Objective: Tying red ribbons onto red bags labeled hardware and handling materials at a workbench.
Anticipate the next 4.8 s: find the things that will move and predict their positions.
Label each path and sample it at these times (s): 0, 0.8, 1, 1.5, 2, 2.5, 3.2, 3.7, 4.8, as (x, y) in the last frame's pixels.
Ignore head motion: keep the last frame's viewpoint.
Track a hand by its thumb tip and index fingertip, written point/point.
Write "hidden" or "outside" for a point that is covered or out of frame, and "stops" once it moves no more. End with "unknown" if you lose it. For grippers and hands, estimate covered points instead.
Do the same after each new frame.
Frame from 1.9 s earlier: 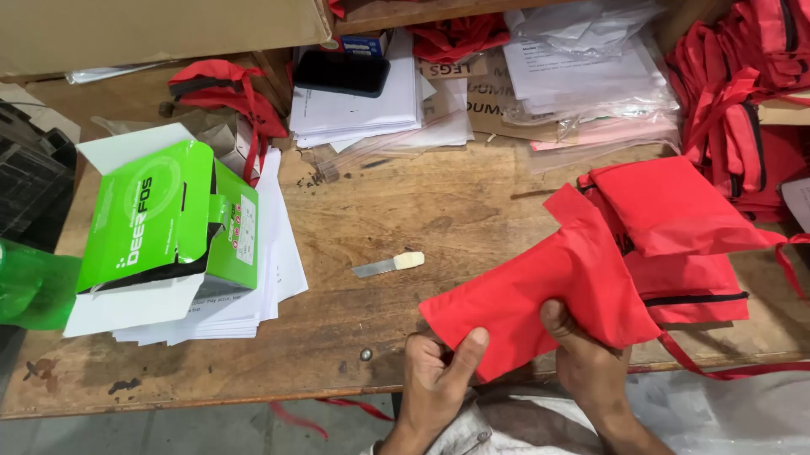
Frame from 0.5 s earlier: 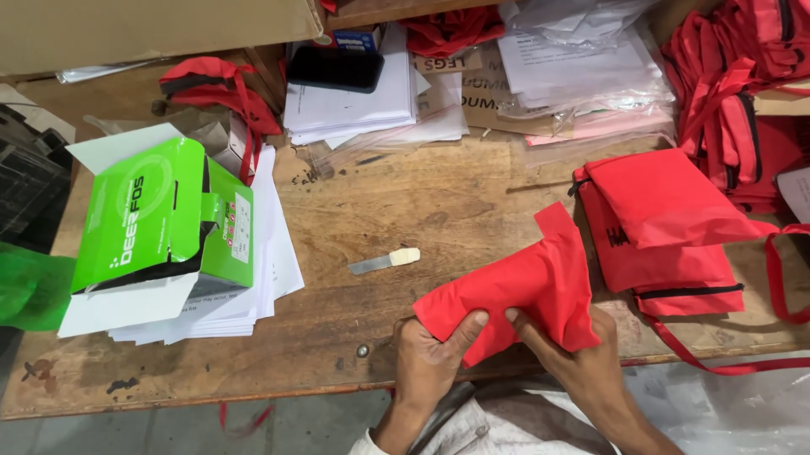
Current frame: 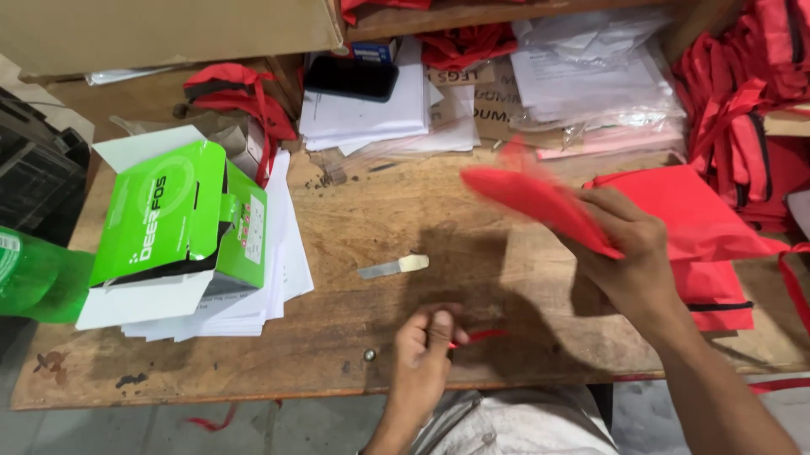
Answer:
red HARDWARE zip pouch: (542, 206) (513, 242) (513, 242) (492, 259) stops
red ribbon: (471, 336) (529, 321) (549, 331) (558, 262) (576, 331) (562, 344) (551, 339) (545, 333) (539, 330)
left hand: (447, 315)/(460, 311) (501, 346)/(502, 328) (497, 330)/(485, 300) (515, 327)/(509, 308) (507, 338)/(520, 313) (517, 331)/(519, 316) (517, 325)/(517, 314) (518, 328)/(521, 316) (526, 335)/(526, 318)
right hand: (558, 231)/(558, 194) (524, 330)/(500, 329) (548, 310)/(528, 311) (548, 254)/(553, 252) (590, 338)/(566, 348) (568, 341)/(568, 363) (556, 339)/(553, 356) (550, 335)/(544, 353) (543, 333)/(539, 344)

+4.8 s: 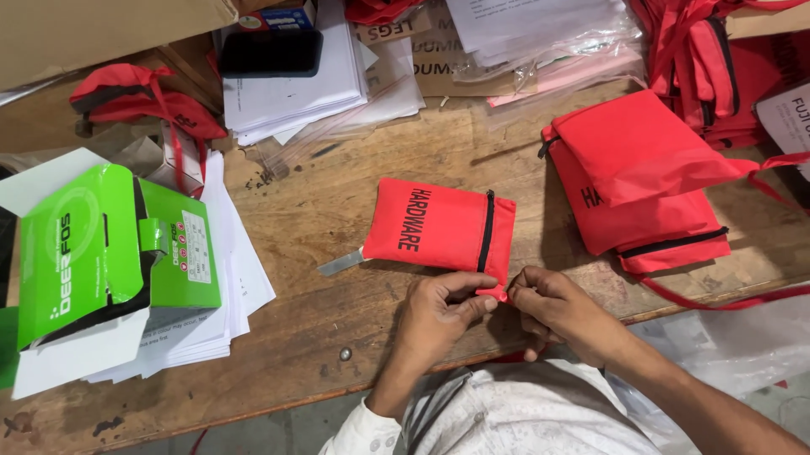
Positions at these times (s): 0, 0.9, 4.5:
red HARDWARE zip pouch: (442, 230) (449, 230) (442, 251)
red ribbon: (505, 296) (536, 337) hidden
left hand: (494, 301)/(494, 282) (491, 300)/(489, 281) (409, 373)/(399, 360)
right hand: (515, 292)/(513, 303) (511, 294)/(507, 306) (507, 208)/(480, 206)

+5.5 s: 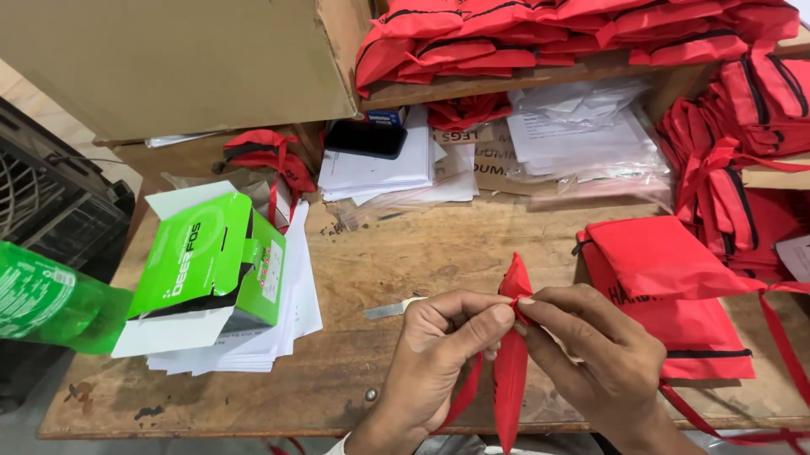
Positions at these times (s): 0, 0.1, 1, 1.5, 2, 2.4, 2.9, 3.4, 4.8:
red HARDWARE zip pouch: (510, 360) (508, 361) (553, 304) (525, 341) (535, 344) (523, 336) (509, 341) (528, 327) (478, 211)
red ribbon: (468, 385) (467, 382) (489, 385) (487, 339) (521, 320) (520, 317) (477, 377) (463, 378) (440, 382)
left hand: (499, 314)/(511, 310) (500, 315)/(513, 312) (514, 323)/(534, 317) (511, 321)/(512, 301) (515, 322)/(515, 301) (501, 318)/(499, 319) (495, 314)/(506, 312) (487, 318)/(493, 319) outside
right hand: (520, 322)/(529, 298) (521, 321)/(527, 299) (538, 328)/(541, 307) (535, 311)/(527, 293) (533, 303)/(519, 302) (521, 336)/(519, 309) (516, 329)/(530, 303) (532, 324)/(552, 288) (411, 317)/(407, 296)

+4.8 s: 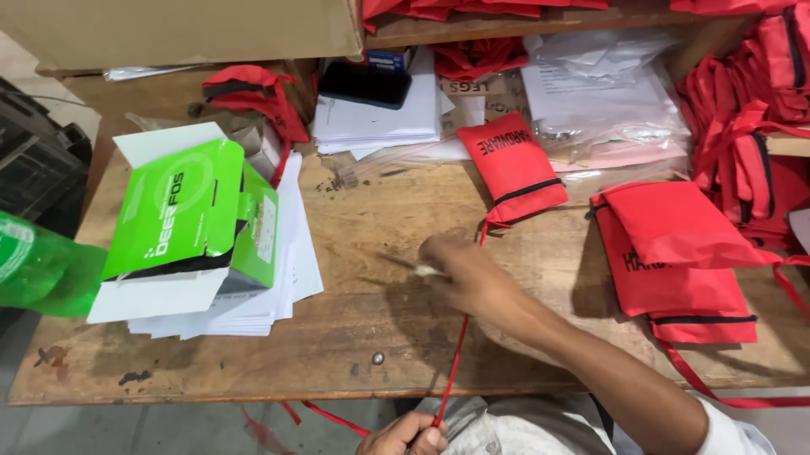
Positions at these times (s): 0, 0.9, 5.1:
small blade with cream handle: (415, 267) (501, 452) (425, 260)
red ribbon: (458, 348) (510, 351) hidden
left hand: (433, 420)/(433, 427) outside (473, 409)/(470, 411)
right hand: (437, 282)/(432, 260) outside/(535, 447) (505, 71)/(500, 59)

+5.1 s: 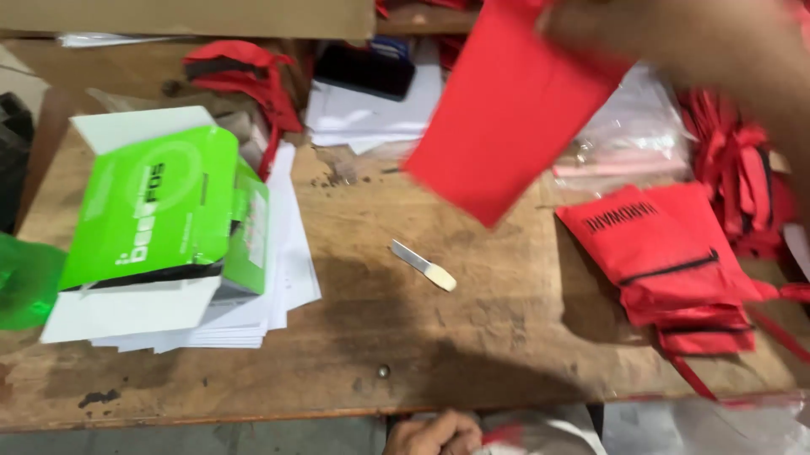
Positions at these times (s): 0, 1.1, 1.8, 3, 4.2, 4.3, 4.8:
red HARDWARE zip pouch: (513, 107) (557, 278) (554, 299) (570, 300) stops
red ribbon: (500, 436) (607, 372) (607, 392) (598, 395) stops
left hand: (479, 439)/(474, 439) (532, 335)/(511, 318) (571, 383)/(575, 361) (589, 395)/(592, 365) (592, 385)/(593, 369) stops
right hand: (551, 73)/(543, 58) (612, 351)/(596, 358) (618, 399)/(600, 406) (614, 402)/(604, 424) stops

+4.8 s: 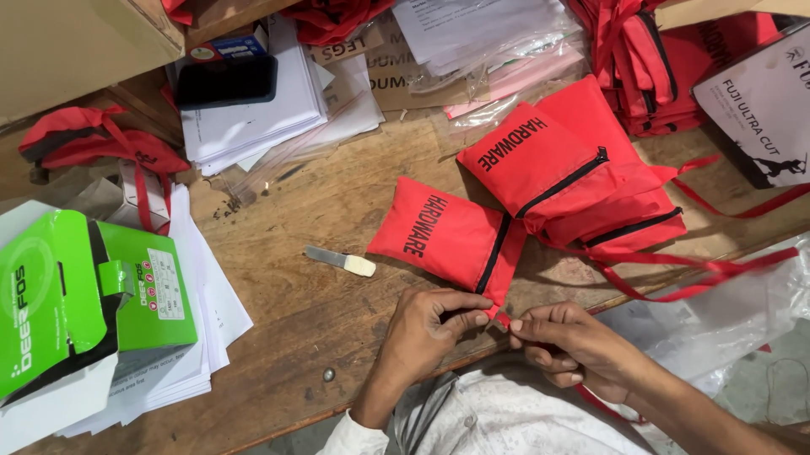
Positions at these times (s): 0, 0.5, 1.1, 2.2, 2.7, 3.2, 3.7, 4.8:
red HARDWARE zip pouch: (451, 241) (451, 241) (450, 240) (448, 240) (450, 238) (443, 240) (415, 262) (389, 252)
red ribbon: (506, 321) (504, 324) (497, 320) (492, 321) (491, 318) (476, 328) (457, 340) (394, 339)
left hand: (488, 316)/(487, 303) (487, 316)/(488, 302) (487, 318)/(488, 308) (482, 320)/(479, 299) (468, 301)/(472, 296) (466, 318)/(455, 310) (441, 349)/(454, 305) (388, 359)/(414, 347)
right hand: (519, 323)/(519, 345) (515, 321)/(515, 342) (502, 315)/(504, 335) (503, 327)/(498, 316) (498, 322)/(503, 302) (480, 319)/(470, 294) (426, 313)/(421, 320) (434, 298)/(424, 281)

